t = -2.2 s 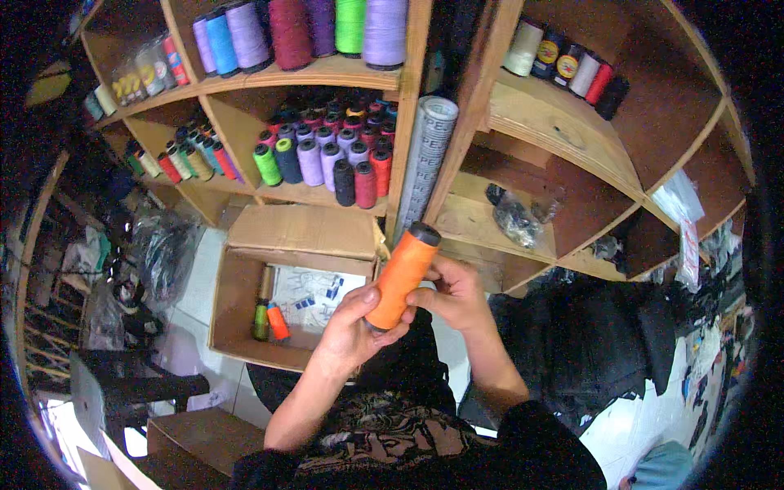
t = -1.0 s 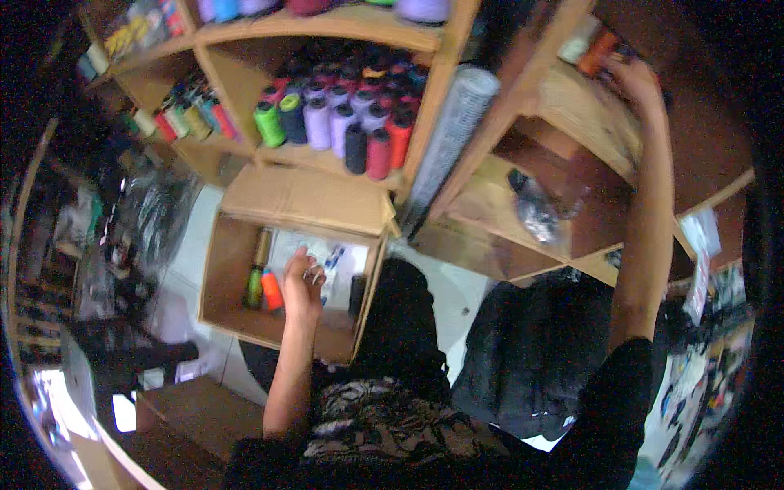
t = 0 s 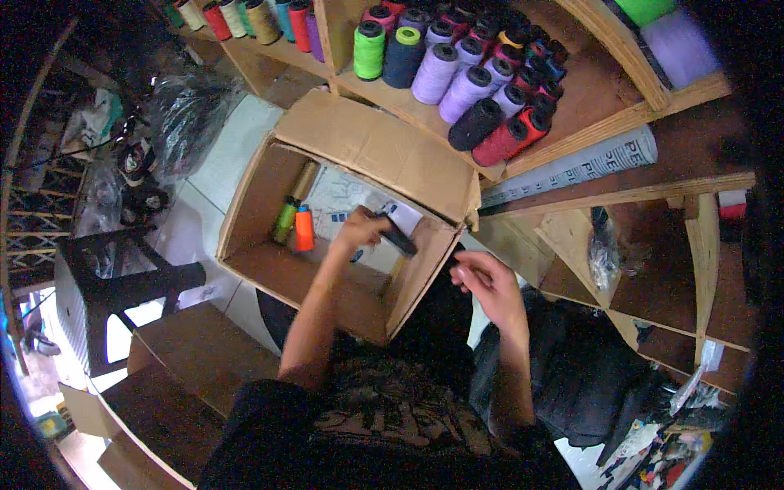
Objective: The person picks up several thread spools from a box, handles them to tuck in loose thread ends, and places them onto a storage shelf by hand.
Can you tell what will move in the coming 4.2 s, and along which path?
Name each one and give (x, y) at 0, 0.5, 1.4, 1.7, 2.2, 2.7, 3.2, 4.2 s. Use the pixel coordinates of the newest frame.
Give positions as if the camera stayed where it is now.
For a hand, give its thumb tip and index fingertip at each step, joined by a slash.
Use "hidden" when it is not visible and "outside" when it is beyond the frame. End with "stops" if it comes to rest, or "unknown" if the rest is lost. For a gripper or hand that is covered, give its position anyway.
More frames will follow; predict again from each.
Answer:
black thread spool: (394, 235) (365, 264) (363, 313) (367, 299) (375, 298) (368, 290) (360, 292) (357, 292)
left hand: (385, 224)/(376, 219) (311, 266)/(335, 286) (321, 316)/(340, 340) (316, 317)/(339, 337) (333, 331)/(338, 342) (332, 322)/(329, 329) (331, 335)/(315, 331) (338, 333)/(315, 330)
right hand: (460, 275)/(460, 256) (366, 291)/(376, 235) (384, 327)/(396, 321) (379, 344)/(380, 340) (397, 329)/(409, 321) (404, 320)/(412, 310) (392, 327)/(385, 314) (385, 329)/(386, 322)

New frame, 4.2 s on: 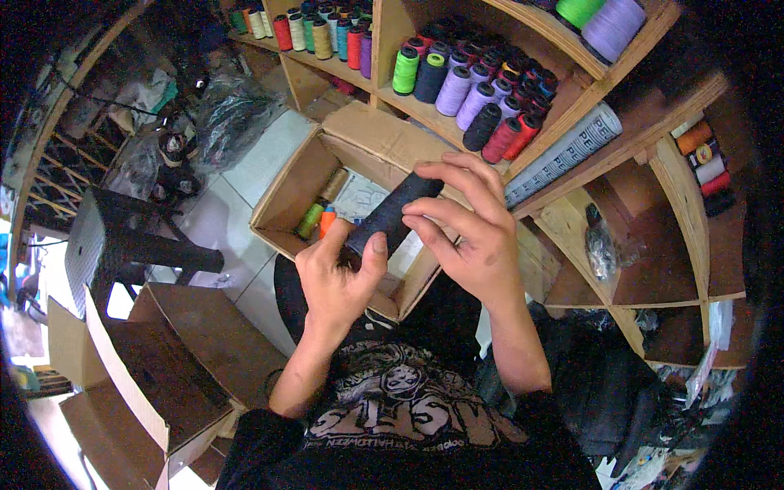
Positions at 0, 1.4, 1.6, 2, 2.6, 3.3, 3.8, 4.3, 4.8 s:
black thread spool: (394, 214) (437, 216) (429, 210) (425, 204) (433, 202) (720, 171) (703, 156) (699, 149) (699, 149)
left hand: (378, 234)/(355, 242) (388, 219)/(420, 261) (384, 218)/(421, 259) (382, 218)/(427, 251) (389, 211)/(432, 252) (504, 242)/(518, 268) (467, 228)/(486, 249) (412, 220)/(419, 228) (323, 210)/(315, 208)
right hand: (419, 223)/(423, 207) (459, 220)/(467, 204) (456, 223)/(466, 216) (429, 258)/(434, 245) (503, 234)/(500, 233) (713, 171)/(720, 186) (691, 152)/(697, 158) (722, 161)/(726, 164) (359, 243)/(363, 236)

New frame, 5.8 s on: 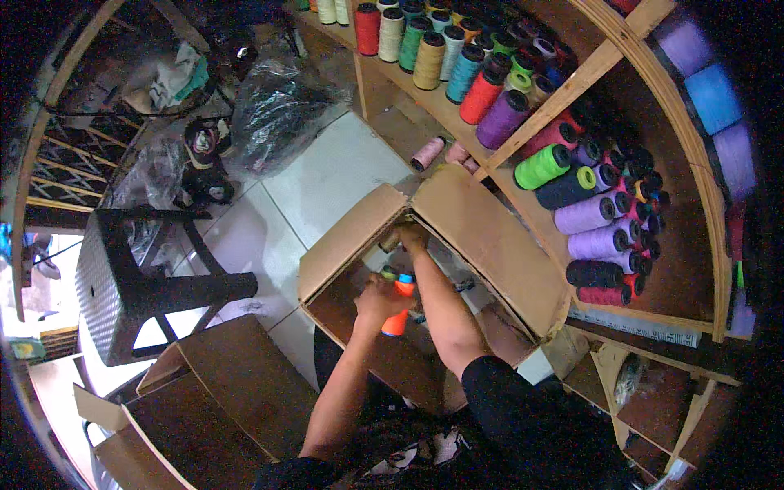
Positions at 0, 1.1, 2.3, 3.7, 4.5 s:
tan thread spool: (393, 238) (571, 440) hidden hidden hidden
neon orange thread spool with blue core: (397, 309) (465, 401) (483, 399) (563, 461) (594, 459)
lime green thread spool: (387, 277) (482, 386) (490, 377) (523, 430) (563, 436)
left hand: (404, 299)/(384, 281) (455, 387)/(484, 353) (465, 376)/(487, 346) (537, 425)/(547, 392) (572, 434)/(585, 402)
right hand: (391, 228)/(403, 217) (587, 423)/(573, 396) unknown

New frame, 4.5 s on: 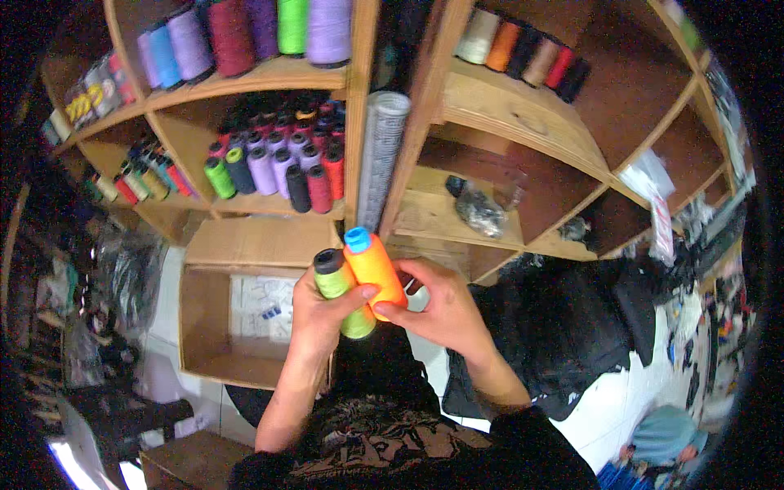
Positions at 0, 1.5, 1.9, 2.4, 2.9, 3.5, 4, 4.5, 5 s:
neon orange thread spool with blue core: (374, 273) (554, 80) stops
lime green thread spool: (343, 294) (405, 257) (378, 267) (358, 277) (425, 273) (579, 85) (577, 89) (546, 100) (546, 100)
left hand: (371, 288)/(355, 255) (379, 225)/(397, 218) (328, 237)/(360, 228) (333, 257)/(347, 240) (420, 261)/(408, 236) (407, 271)/(369, 220) (368, 274)/(339, 239) (287, 339)/(281, 335) (228, 365)/(200, 362)
right hand: (384, 313)/(393, 269) (473, 276)/(469, 231) (393, 315)/(402, 260) (373, 280)/(379, 270) (429, 297)/(445, 264) (578, 89)/(594, 98) (571, 103)/(584, 105) (574, 122)/(574, 109) (331, 318)/(333, 299)

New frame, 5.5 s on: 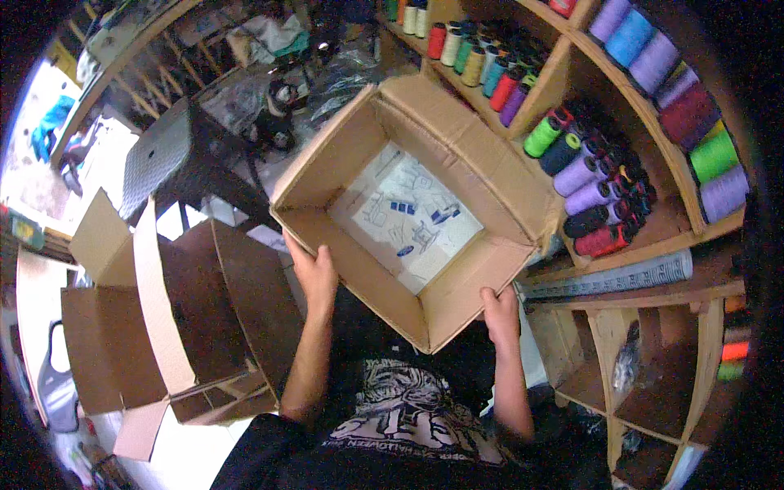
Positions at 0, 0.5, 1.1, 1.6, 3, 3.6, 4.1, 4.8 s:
cardboard box with paper lining: (408, 217) (378, 210) (379, 203) (377, 201) hidden (467, 267) (370, 245) (364, 246)
open-flapped cardboard box with red print: (172, 312) (172, 312) (141, 323) (162, 179) (382, 198) (362, 189) (381, 178) (381, 180)
cardboard box with blue mama logo: (220, 394) (220, 394) (220, 394) (220, 394) (220, 394) (220, 394) (211, 356) (182, 349)
left hand: (321, 245)/(284, 221) (176, 399)/(127, 364) (141, 385)/(125, 369) (69, 334)/(54, 331) (257, 250)/(266, 222) (274, 235)/(298, 229) (219, 323)/(210, 324) (168, 389)/(161, 376)
right hand: (486, 289)/(485, 278) (483, 246)/(483, 229) (485, 233)/(482, 219) (457, 212)/(461, 202) (487, 202)/(481, 196) (476, 189)/(468, 185) (477, 190)/(472, 193) (477, 200)/(473, 205)

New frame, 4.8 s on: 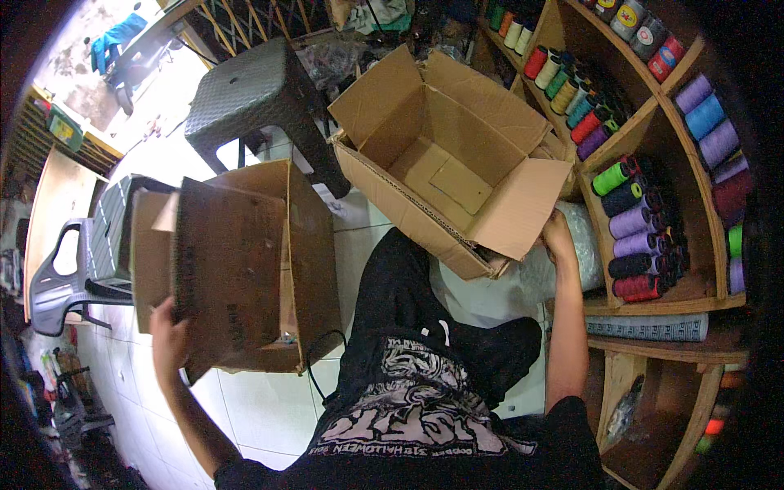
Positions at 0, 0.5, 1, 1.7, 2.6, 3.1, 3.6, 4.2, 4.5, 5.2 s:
cardboard box with paper lining: (423, 223) (424, 237) (428, 239) (435, 242) (419, 240) (430, 230) (351, 220) (219, 291) (216, 272) (232, 231)
open-flapped cardboard box with red print: (451, 165) (431, 154) (463, 172) (515, 203) (498, 207) (454, 205) (330, 138) (174, 277) (165, 262) (191, 224)
cardboard box with blue mama logo: (214, 276) (149, 54) (654, 239) (467, 120) (421, 138) (473, 100) (63, 206) (62, 287) (62, 253) (86, 240)
left hand: (182, 315)/(178, 299) (72, 145)/(69, 119) (286, 98)/(339, 66) (283, 132)/(322, 121) (300, 167)/(333, 153) (242, 105)/(199, 65) (135, 206)/(183, 171) (125, 423)/(120, 385) (136, 410)/(135, 382) (193, 357)/(184, 347)
right hand: (538, 211)/(533, 215) (528, 197)/(529, 187) (521, 196)/(524, 182) (523, 194)/(519, 195) (511, 194)/(510, 190) (594, 187)/(586, 180) (543, 65)/(526, 56) (200, 77)/(204, 72) (182, 89)/(185, 86) (165, 96)/(161, 99)

